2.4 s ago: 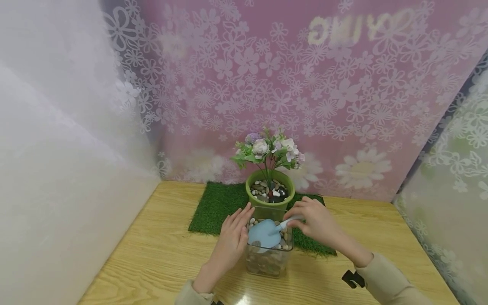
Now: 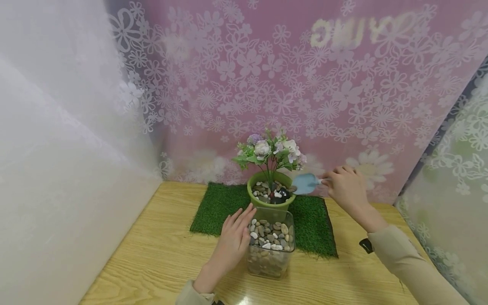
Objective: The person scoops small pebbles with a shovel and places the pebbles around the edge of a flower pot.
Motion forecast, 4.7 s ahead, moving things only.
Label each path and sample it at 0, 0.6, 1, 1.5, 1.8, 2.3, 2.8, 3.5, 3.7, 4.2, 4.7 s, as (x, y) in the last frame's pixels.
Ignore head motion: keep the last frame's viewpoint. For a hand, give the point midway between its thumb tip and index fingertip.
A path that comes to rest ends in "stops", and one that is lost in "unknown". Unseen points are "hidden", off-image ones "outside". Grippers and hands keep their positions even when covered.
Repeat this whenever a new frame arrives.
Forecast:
light blue small shovel: (313, 183) (310, 180) (308, 182) (298, 197) (289, 216) (282, 223) (278, 229) (275, 231) (274, 231) (274, 230) (280, 228)
scoop of white and dark pebbles: hidden hidden hidden hidden hidden hidden (263, 244) (258, 243) (257, 244) (255, 242) (259, 235)
right hand: (327, 180) (327, 178) (328, 182) (320, 192) (308, 208) (298, 213) (294, 219) (294, 221) (292, 222) (294, 220) (303, 220)

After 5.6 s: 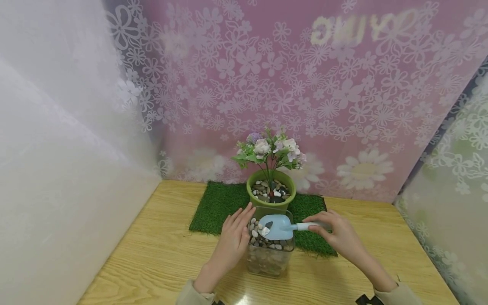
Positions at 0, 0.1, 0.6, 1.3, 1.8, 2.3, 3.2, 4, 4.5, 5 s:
light blue small shovel: (287, 227) (288, 227) (291, 220) (298, 191) (294, 189) (292, 189) (300, 187) (289, 214) (279, 223) (276, 229)
scoop of white and dark pebbles: (266, 229) (266, 229) (270, 221) (279, 190) (277, 193) (274, 193) hidden hidden hidden hidden
right hand: (311, 225) (311, 225) (314, 217) (320, 191) (312, 185) (311, 183) (323, 186) (310, 206) (296, 214) (294, 220)

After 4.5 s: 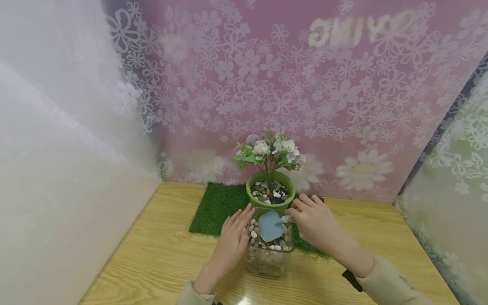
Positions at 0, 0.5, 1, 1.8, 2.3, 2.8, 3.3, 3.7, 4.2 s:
light blue small shovel: (278, 224) (275, 230) (278, 227) (287, 223) (294, 192) (297, 190) (292, 191) (297, 184) (303, 179)
white pebble: hidden (254, 243) (255, 234) (262, 227) (270, 191) (274, 190) hidden hidden hidden
right hand: (295, 215) (293, 221) (300, 219) (309, 217) (317, 191) (317, 188) (311, 187) (315, 182) (324, 180)

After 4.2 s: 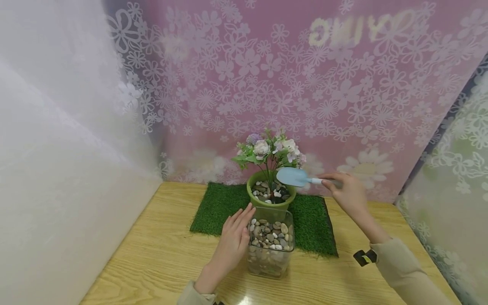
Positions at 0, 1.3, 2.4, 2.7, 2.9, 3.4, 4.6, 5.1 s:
light blue small shovel: (303, 179) (279, 231) (275, 233) (277, 230) (282, 224) (293, 213) (314, 187) (316, 185)
tan pebble: hidden hidden (252, 241) (252, 238) (258, 227) (268, 211) (293, 187) hidden
right hand: (325, 179) (295, 218) (294, 222) (297, 220) (303, 216) (316, 207) (332, 184) (333, 182)

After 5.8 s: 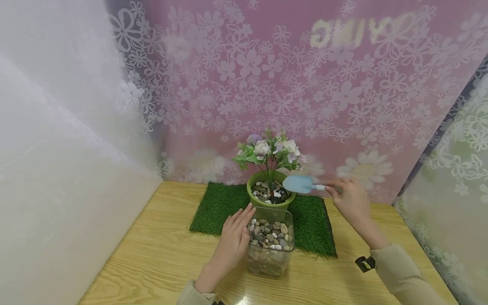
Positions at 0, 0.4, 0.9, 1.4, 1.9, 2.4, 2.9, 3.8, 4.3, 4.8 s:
light blue small shovel: (309, 186) (307, 187) (305, 192) (314, 199) (330, 210) (355, 222) (361, 229) stops
right hand: (329, 186) (328, 188) (327, 195) (337, 207) (350, 221) (372, 237) (380, 244) (370, 247) (369, 247) (371, 240)

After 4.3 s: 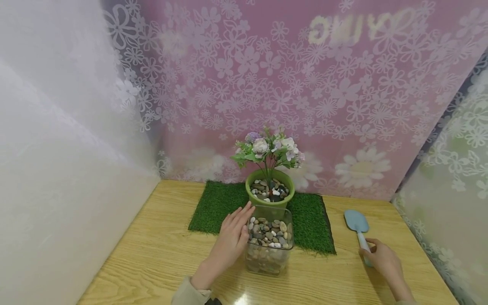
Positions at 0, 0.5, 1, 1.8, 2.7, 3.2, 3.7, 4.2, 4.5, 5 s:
green flower pot with flowers: (269, 186) (269, 186) (269, 186) (269, 186) (270, 186) (279, 181) (299, 182) (310, 189) (313, 193) (312, 194)
left hand: (256, 216) (257, 215) (247, 194) (245, 174) (253, 181) (261, 174) (280, 173) (290, 174) (293, 182) (294, 191)
right hand: (367, 244) (369, 237) (349, 205) (303, 184) (297, 184) (308, 178) (326, 176) (338, 182) (341, 188) (339, 189)

